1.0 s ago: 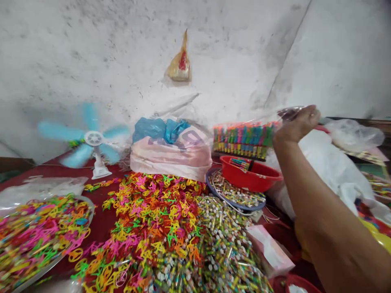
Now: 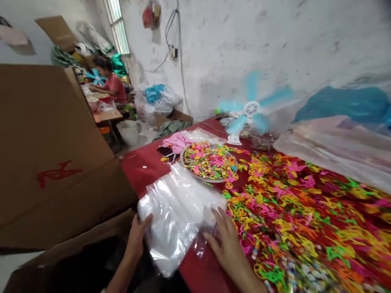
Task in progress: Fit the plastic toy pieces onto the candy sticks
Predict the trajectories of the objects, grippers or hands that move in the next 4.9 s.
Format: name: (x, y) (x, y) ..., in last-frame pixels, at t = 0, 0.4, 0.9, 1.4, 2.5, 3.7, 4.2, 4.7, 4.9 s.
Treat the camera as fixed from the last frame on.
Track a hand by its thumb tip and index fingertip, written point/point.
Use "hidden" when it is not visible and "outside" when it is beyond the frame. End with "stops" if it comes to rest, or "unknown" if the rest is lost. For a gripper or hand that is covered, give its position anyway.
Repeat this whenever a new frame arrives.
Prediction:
stack of clear plastic bags: (177, 216) (175, 218) (173, 221) (173, 215) (160, 209) (170, 206) (165, 203) (155, 185) (155, 182)
right hand: (213, 233)/(215, 210) (195, 208)/(203, 194) (198, 202)/(207, 189) (192, 197)/(201, 187) (173, 190)/(168, 181) (183, 201)/(187, 193) (177, 206)/(183, 187) (170, 174)/(166, 168) (170, 169)/(170, 154)

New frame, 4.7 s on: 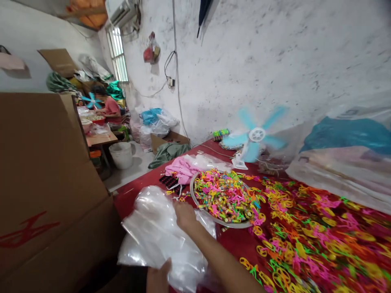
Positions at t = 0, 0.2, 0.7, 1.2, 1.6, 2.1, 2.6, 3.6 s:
stack of clear plastic bags: (164, 238) (164, 233) (165, 233) (179, 240) (187, 255) stops
right hand: (181, 216)/(175, 207) (180, 208)/(178, 187) (178, 231)/(173, 215) outside outside unknown

